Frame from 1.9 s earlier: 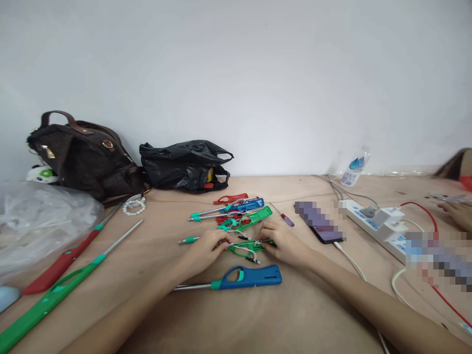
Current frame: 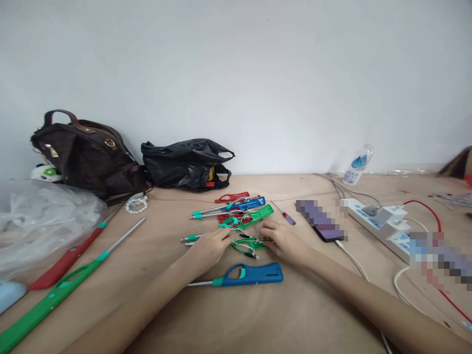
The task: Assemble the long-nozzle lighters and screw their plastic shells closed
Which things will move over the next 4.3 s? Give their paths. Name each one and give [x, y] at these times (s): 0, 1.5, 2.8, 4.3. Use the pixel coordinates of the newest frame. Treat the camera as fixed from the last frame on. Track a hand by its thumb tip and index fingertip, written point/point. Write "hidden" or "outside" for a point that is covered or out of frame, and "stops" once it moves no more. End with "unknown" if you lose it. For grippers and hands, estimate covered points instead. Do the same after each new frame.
left hand: [225, 240]/[229, 247] [227, 241]/[239, 243] [225, 245]/[244, 241] [223, 241]/[225, 249]
right hand: [265, 240]/[262, 244] [263, 240]/[252, 244] [264, 240]/[252, 245] [261, 245]/[254, 249]

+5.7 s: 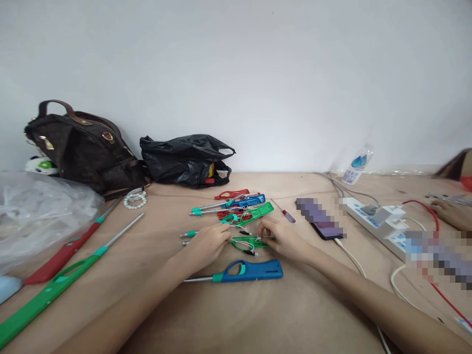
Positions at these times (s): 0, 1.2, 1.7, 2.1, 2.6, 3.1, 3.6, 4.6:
left hand: [224, 238]/[225, 248] [225, 238]/[227, 247] [224, 238]/[226, 247] [223, 238]/[226, 247] [222, 239]/[226, 247] [222, 239]/[226, 246] [223, 229]/[226, 230] [227, 224]/[222, 221]
right hand: [267, 238]/[262, 238] [267, 240]/[262, 243] [266, 240]/[263, 245] [266, 242]/[262, 242] [254, 255]/[254, 258] [258, 245]/[259, 249] stops

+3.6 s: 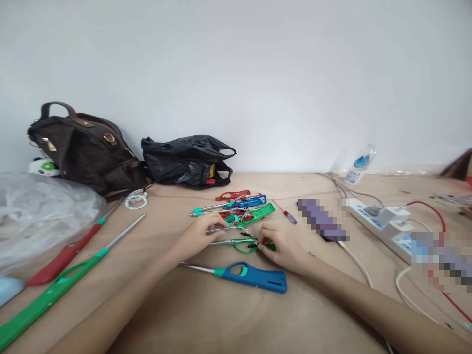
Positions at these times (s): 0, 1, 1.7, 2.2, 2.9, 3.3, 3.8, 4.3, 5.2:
left hand: [224, 230]/[227, 231] [228, 225]/[223, 223] [247, 246]/[245, 241] [249, 248]/[246, 243] [252, 246]/[250, 242] [242, 242]/[247, 245] [242, 239]/[247, 243] [241, 238]/[245, 245] [239, 236]/[246, 241]

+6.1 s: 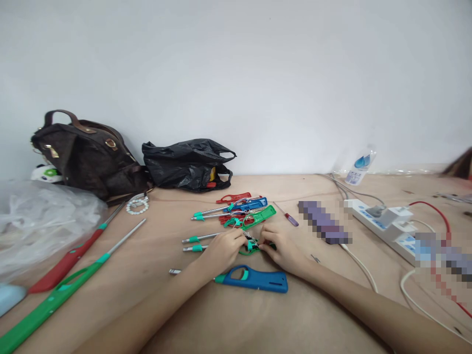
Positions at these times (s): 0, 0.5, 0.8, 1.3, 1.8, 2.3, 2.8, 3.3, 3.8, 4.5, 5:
green plastic shell half: [258, 215] [258, 215] [258, 215] [258, 215] [258, 215] [258, 215] [258, 215] [256, 218] [267, 206] [267, 226] [268, 227]
left hand: [241, 243]/[246, 251] [238, 256]/[244, 256] [240, 258]/[243, 259] [233, 250]/[246, 256] [235, 238]/[245, 242] [228, 244]/[230, 249] stops
right hand: [262, 244]/[266, 251] [262, 244]/[263, 252] [260, 251]/[260, 255] [262, 248]/[261, 254] [262, 245]/[261, 251] [256, 250]/[255, 253] [258, 249]/[254, 251] [267, 220]/[260, 214] [277, 213]/[270, 207] [272, 239]/[272, 230] [273, 239]/[271, 231]

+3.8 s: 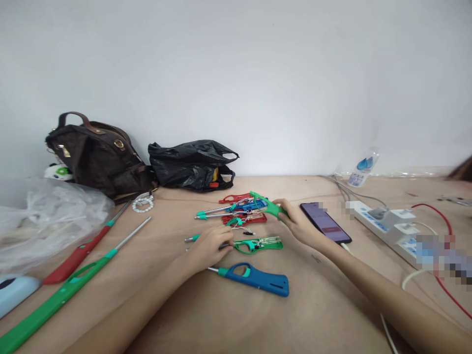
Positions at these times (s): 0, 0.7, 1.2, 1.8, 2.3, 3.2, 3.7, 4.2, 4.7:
green plastic shell half: [269, 206] [269, 226] [269, 226] [269, 223] [271, 225] [272, 220] [266, 236] [261, 240] [259, 243]
left hand: [230, 246]/[229, 250] [232, 245]/[228, 250] [232, 244]/[229, 249] [232, 246]/[228, 250] [233, 245]/[229, 250] [233, 245]/[229, 249] [231, 246]/[233, 242] stops
right hand: [279, 213]/[272, 207] [273, 238]/[274, 230] [274, 239]/[273, 231] [270, 233]/[273, 225] [276, 237]/[276, 227] [274, 230]/[274, 223] [272, 244]/[268, 234] [264, 248]/[258, 237] [261, 250]/[256, 240]

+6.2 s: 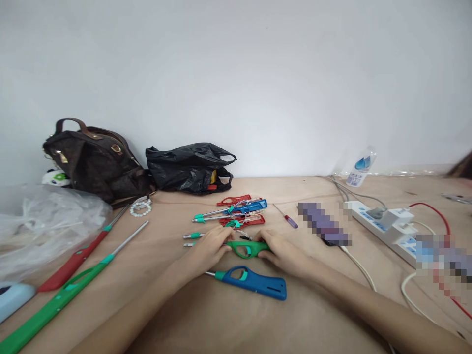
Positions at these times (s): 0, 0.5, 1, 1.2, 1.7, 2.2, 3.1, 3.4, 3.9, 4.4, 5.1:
green long-nozzle lighter body: [246, 250] [242, 245] [243, 246] [249, 240] [250, 238] [246, 245] [240, 237] [251, 248] [245, 249] stops
green plastic shell half: [254, 248] [245, 244] [245, 245] [252, 239] [252, 237] [247, 244] [246, 236] [255, 245] stops
left hand: [227, 247]/[233, 244] [225, 248]/[235, 247] [233, 246]/[237, 249] [232, 242]/[236, 232] [222, 238]/[222, 238] [237, 243]/[234, 249] [229, 237]/[238, 231] [247, 249]/[247, 256] [245, 253]/[254, 252] [248, 249]/[252, 254] [248, 249]/[253, 252]
right hand: [261, 255]/[257, 247] [248, 249]/[241, 244] [245, 248]/[241, 240] [249, 245]/[251, 240] [254, 242]/[256, 240] [254, 245]/[248, 245] [258, 238]/[258, 235] [259, 250]/[259, 246] [318, 255]/[315, 262] [316, 247]/[316, 254] [308, 247]/[306, 252]

